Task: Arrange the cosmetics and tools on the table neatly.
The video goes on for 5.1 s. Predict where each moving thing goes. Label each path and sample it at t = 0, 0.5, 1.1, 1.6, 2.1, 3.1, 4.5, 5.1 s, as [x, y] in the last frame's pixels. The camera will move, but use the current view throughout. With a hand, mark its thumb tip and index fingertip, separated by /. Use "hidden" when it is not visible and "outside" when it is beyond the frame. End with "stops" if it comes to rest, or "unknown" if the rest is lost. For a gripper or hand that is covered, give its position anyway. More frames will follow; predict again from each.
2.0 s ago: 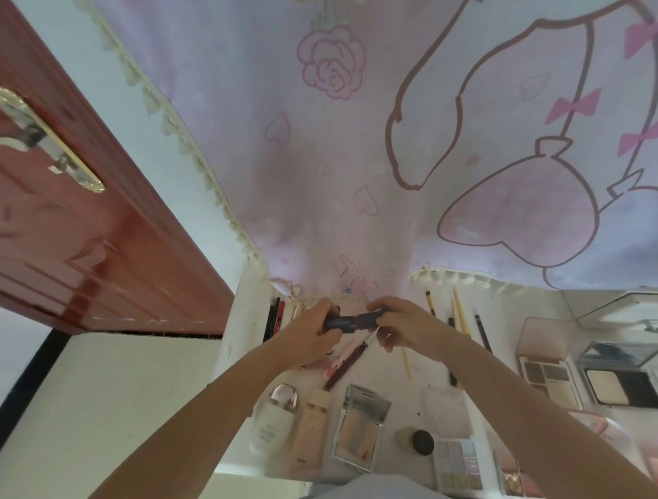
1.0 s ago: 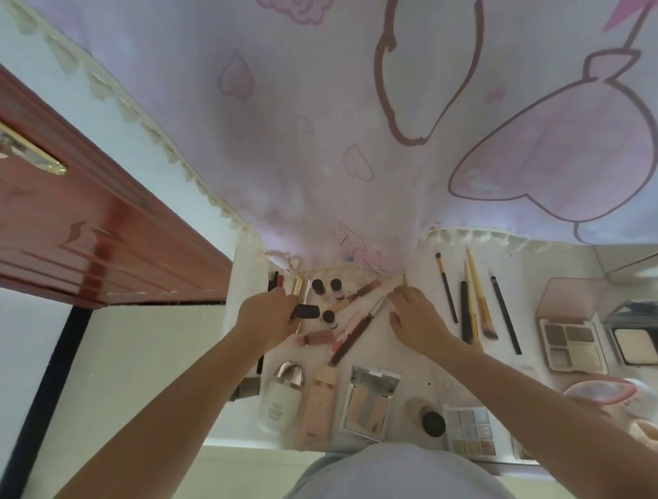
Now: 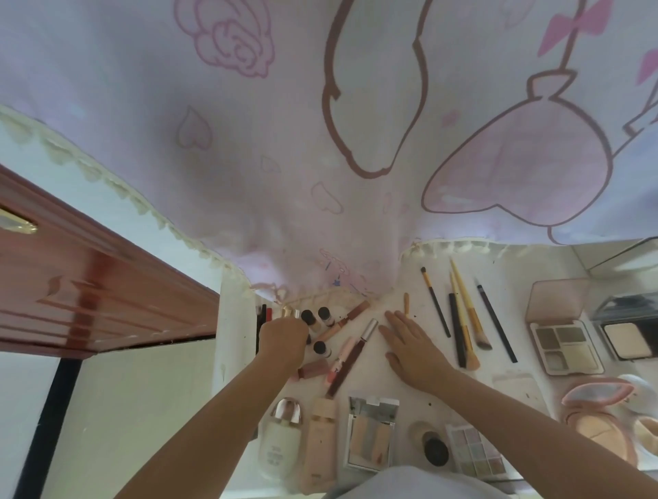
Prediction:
thick black eyebrow pencil: [456, 329] [456, 329] [456, 329] [436, 279] [332, 252] [343, 289] [246, 351] [257, 355]
left hand: [290, 332]/[292, 332] [302, 323]/[299, 307] [368, 317]/[366, 304] [414, 286]/[408, 306] [324, 257]/[302, 281] [317, 292]/[292, 315] [246, 364]/[243, 372] [239, 320]/[244, 302]
right hand: [390, 363]/[391, 356] [445, 337]/[447, 321] [456, 334]/[467, 309] [457, 277]/[461, 281] [483, 243]/[490, 261] [377, 280]/[381, 292] [274, 326]/[258, 332] [308, 292]/[303, 289]

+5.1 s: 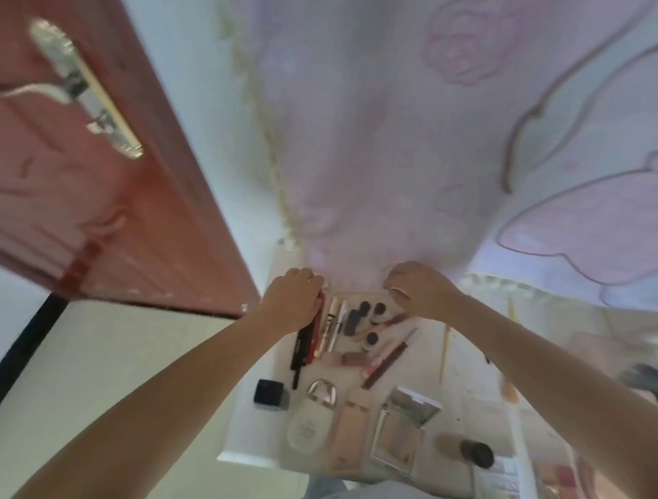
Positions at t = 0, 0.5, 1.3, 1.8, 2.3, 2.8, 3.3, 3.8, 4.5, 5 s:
slim black eyeliner pen: [556, 372] [556, 372] [552, 328] [520, 298] [342, 256] [322, 264] [260, 291] [248, 304] [284, 322] [298, 330]
left hand: [319, 290]/[322, 275] [513, 340]/[518, 322] [542, 317]/[534, 305] [503, 288]/[474, 287] [334, 251]/[318, 255] [303, 267]/[291, 289] [238, 302]/[238, 312] [225, 316]/[224, 318] [271, 340]/[268, 344] [293, 339]/[284, 347]
right hand: [388, 283]/[378, 281] [567, 375]/[564, 374] [572, 334]/[552, 329] [542, 297]/[535, 307] [520, 265]/[529, 281] [410, 259]/[402, 260] [301, 267]/[300, 275] [284, 277]/[281, 281] [291, 296]/[286, 297] [302, 300]/[295, 302]

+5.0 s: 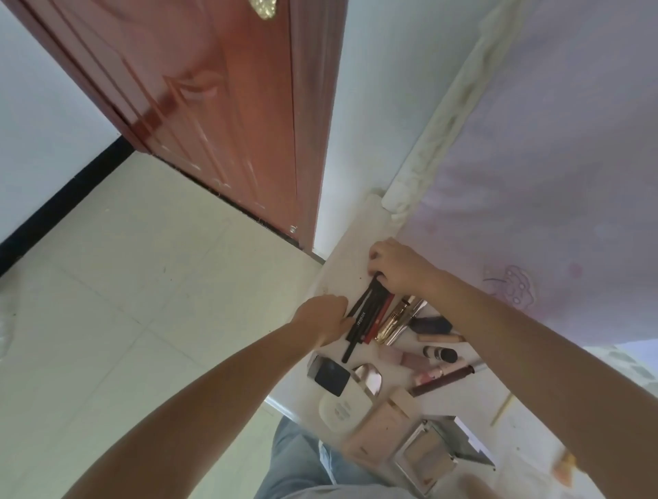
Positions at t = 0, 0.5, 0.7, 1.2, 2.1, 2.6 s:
yellow brush with orange bristles: [564, 465] [564, 465] [564, 465] [564, 465] [644, 427] outside
yellow brush with dark bristles: [606, 453] [606, 453] [606, 453] [606, 453] [626, 469] [590, 444]
thin wooden makeup brush: [502, 408] [502, 408] [502, 408] [502, 408] [567, 380] [565, 372]
left hand: [355, 311]/[339, 313] [377, 296]/[377, 276] [462, 312]/[465, 289] [552, 423]/[533, 397] [562, 404]/[545, 397] [578, 400]/[553, 386]
right hand: [377, 272]/[366, 268] [418, 280]/[405, 269] [509, 320]/[493, 305] [615, 478]/[616, 463] [654, 435]/[648, 428] [625, 456]/[602, 425]

